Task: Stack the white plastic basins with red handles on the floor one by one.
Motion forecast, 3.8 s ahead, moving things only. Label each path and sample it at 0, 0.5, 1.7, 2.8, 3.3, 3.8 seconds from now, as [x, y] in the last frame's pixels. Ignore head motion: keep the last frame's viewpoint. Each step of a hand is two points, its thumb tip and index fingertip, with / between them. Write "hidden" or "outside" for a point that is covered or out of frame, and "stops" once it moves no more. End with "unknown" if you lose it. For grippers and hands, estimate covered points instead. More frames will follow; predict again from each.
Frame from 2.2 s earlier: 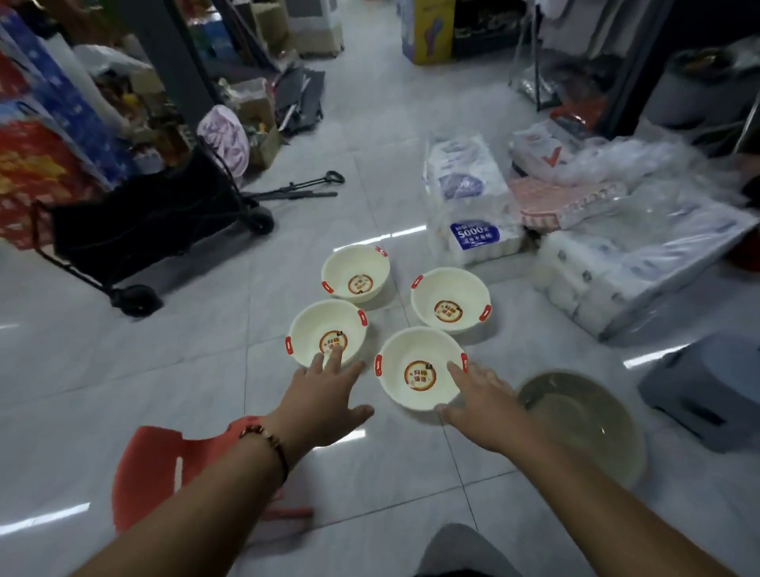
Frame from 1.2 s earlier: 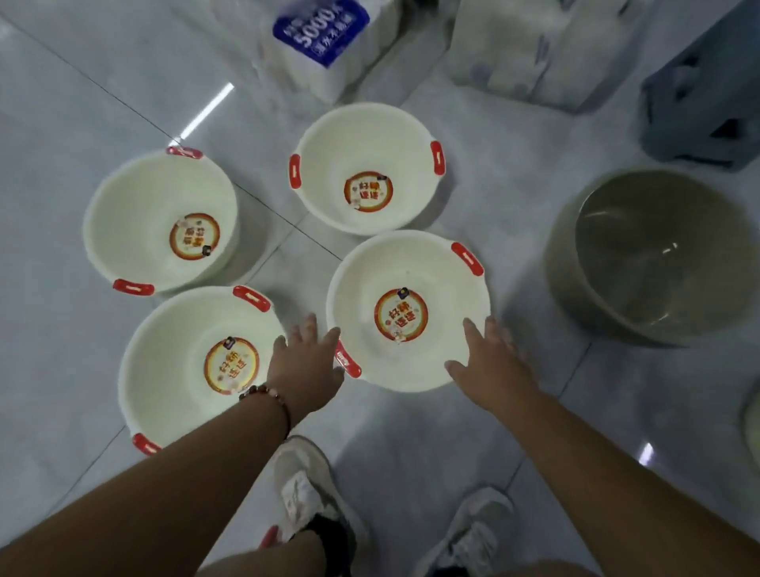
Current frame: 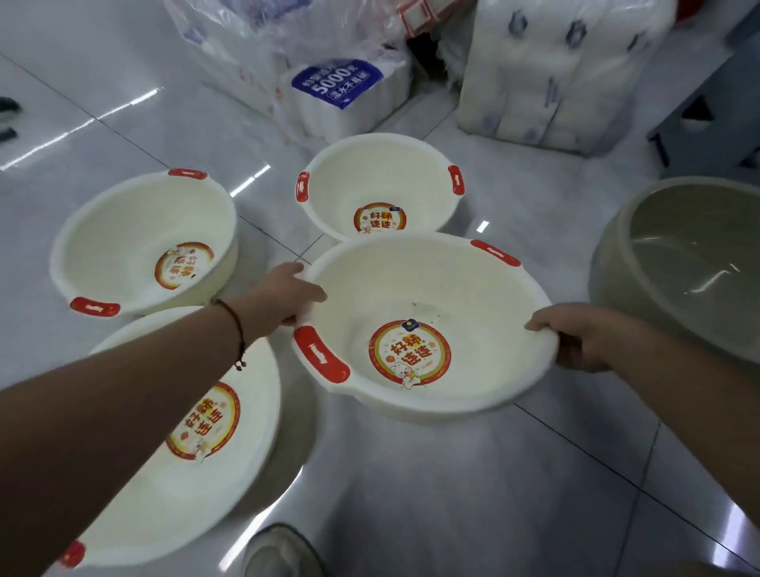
white plastic basin with red handles: [424, 325] [247, 336] [241, 411] [265, 378] stops
white plastic basin with red handles: [145, 244] [145, 244] [145, 244] [145, 244] [167, 253] [167, 218]
left hand: [325, 297]/[308, 272] [105, 370]/[107, 366] [153, 447]/[136, 442] [175, 392]/[134, 349] [180, 389]/[140, 349] [190, 390]/[147, 351]
right hand: [527, 336]/[529, 333] [365, 303]/[363, 291] [348, 377]/[351, 363] [203, 273]/[210, 263] [218, 256]/[223, 252] [232, 229]/[233, 224]

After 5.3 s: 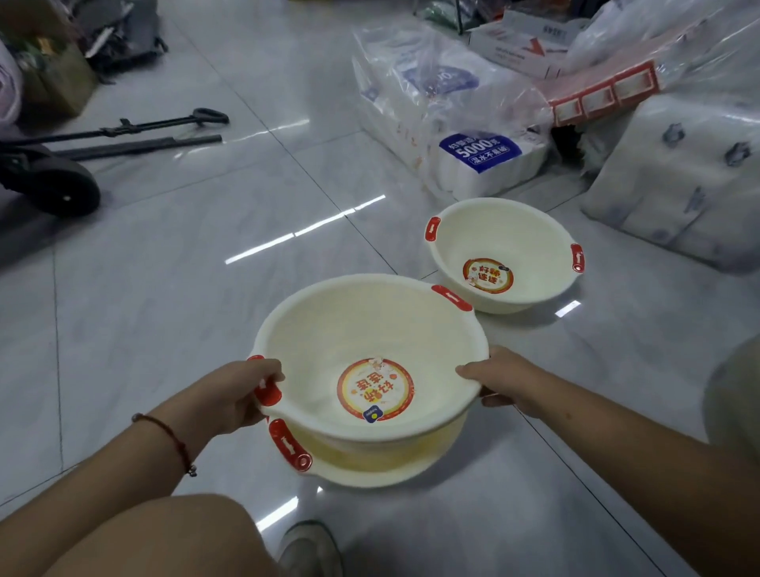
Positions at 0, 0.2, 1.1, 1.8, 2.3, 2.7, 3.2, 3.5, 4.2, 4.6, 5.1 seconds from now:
white plastic basin with red handles: [372, 359] [371, 373] [371, 385] [362, 374] [362, 374] [362, 374] [362, 374] [362, 374] [362, 374] [362, 374] hidden
white plastic basin with red handles: [505, 255] [505, 255] [505, 255] [505, 255] [505, 255] [505, 255] [511, 280] [532, 281] [394, 322] [369, 364] [370, 377]
left hand: [283, 382]/[281, 381] [288, 392]/[285, 386] [305, 400]/[300, 341] [461, 436]/[475, 372] [460, 438]/[471, 413] [454, 449]/[471, 411] [466, 453]/[486, 400] [454, 330]/[437, 326] [295, 334]/[283, 336] [289, 370]/[265, 380] [294, 396]/[257, 363]
right hand: [456, 368]/[460, 361] [455, 395]/[464, 388] [461, 405]/[467, 383] [516, 354]/[532, 312] [491, 326]/[503, 291] [522, 316]/[540, 313] [536, 311]/[537, 314] [561, 306]/[570, 306] [457, 368]/[465, 369] [445, 417]/[469, 398] [438, 432]/[476, 392]

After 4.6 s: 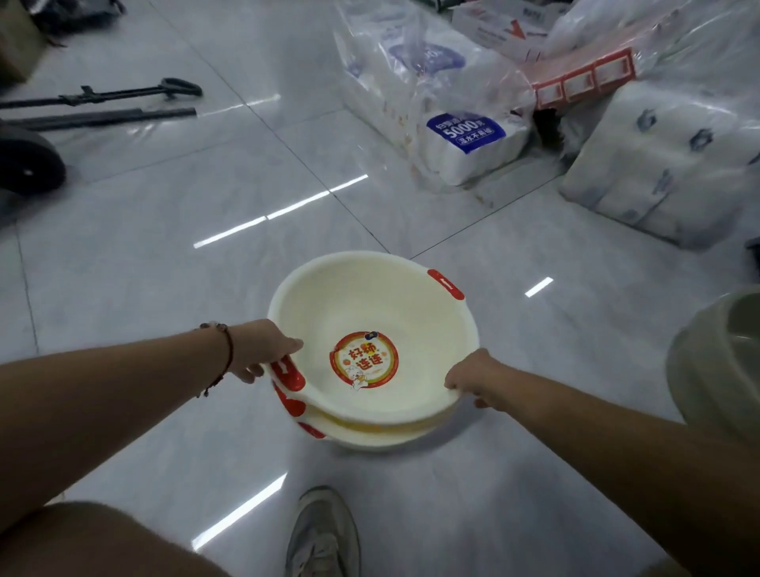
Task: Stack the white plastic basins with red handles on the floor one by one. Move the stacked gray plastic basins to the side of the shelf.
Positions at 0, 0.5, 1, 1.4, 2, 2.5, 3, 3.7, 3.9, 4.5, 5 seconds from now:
white plastic basin with red handles: [373, 338] [372, 350] [362, 365] [362, 365] [362, 365] [362, 365] [362, 365] [362, 365] [362, 365] hidden hidden
stack of gray plastic basins: [721, 363] [721, 363] [721, 363] [721, 363] [721, 363] [721, 363] [721, 363] [721, 363] outside outside hidden
left hand: [303, 342]/[278, 353] [304, 369]/[264, 339] [443, 319]/[448, 276] [529, 320]/[520, 273] unknown
right hand: [452, 381]/[471, 364] [444, 396]/[476, 360] [475, 339]/[488, 307] [617, 339]/[645, 304] unknown

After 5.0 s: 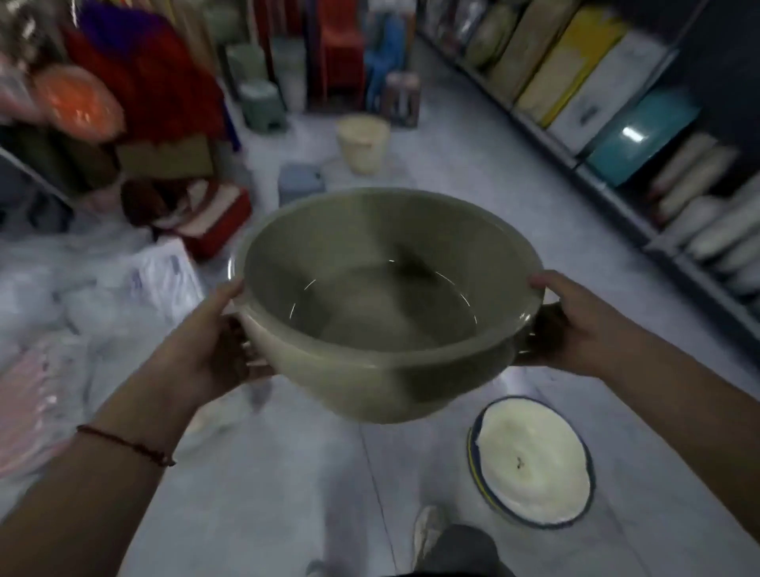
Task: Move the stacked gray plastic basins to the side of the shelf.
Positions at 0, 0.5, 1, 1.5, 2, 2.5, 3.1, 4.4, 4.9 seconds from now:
stack of gray plastic basins: [386, 303] [581, 78] outside [708, 297] [540, 245] [447, 197] [520, 169] [538, 88] [565, 66]

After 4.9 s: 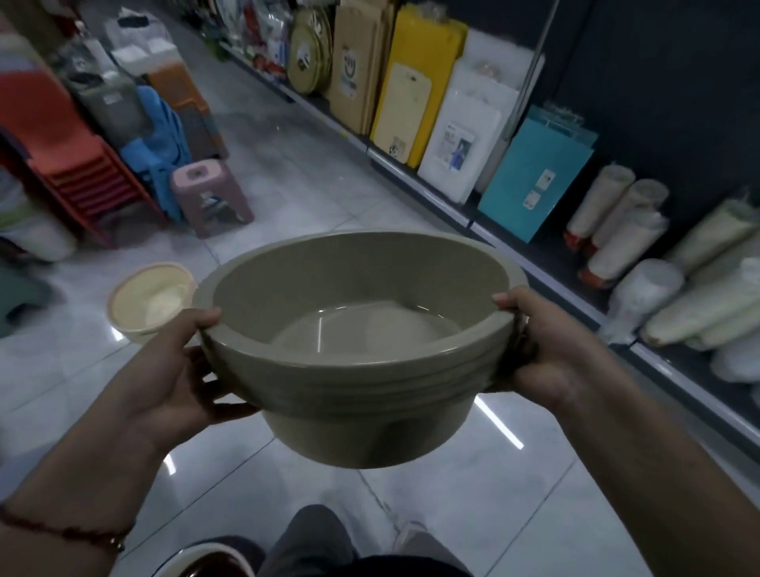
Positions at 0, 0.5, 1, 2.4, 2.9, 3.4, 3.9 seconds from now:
stack of gray plastic basins: [362, 345] [301, 218] [280, 153] [244, 59] [257, 41] [268, 14] outside
left hand: [228, 321]/[252, 337] [200, 195]/[222, 224] [195, 130]/[211, 155] [190, 53]/[199, 76] [213, 32]/[212, 55] [232, 17]/[228, 34] outside/[207, 13]
right hand: [486, 304]/[494, 309] [381, 168]/[393, 180] [348, 109]/[354, 122] [287, 29]/[292, 46] [298, 21]/[297, 23] outside outside

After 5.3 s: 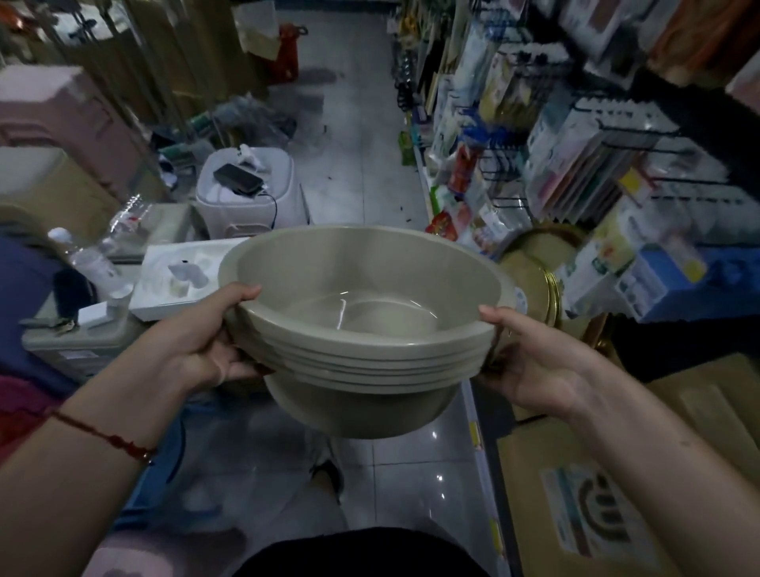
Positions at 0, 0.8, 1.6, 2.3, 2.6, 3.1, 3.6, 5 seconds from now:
stack of gray plastic basins: [366, 327] [347, 157] [360, 80] [335, 37] [334, 35] [308, 23] [276, 36] [265, 186]
left hand: [263, 293]/[268, 310] [282, 131]/[280, 154] [312, 76]/[317, 89] [297, 35]/[297, 41] [298, 25]/[299, 38] [280, 25]/[285, 36] [253, 42]/[255, 62] [285, 196]/[285, 202]
right hand: [473, 315]/[464, 329] [407, 135]/[409, 159] [403, 59]/[401, 79] [372, 29]/[374, 41] [364, 27]/[364, 40] [327, 10]/[327, 15] [290, 18]/[292, 21] [285, 165]/[279, 169]

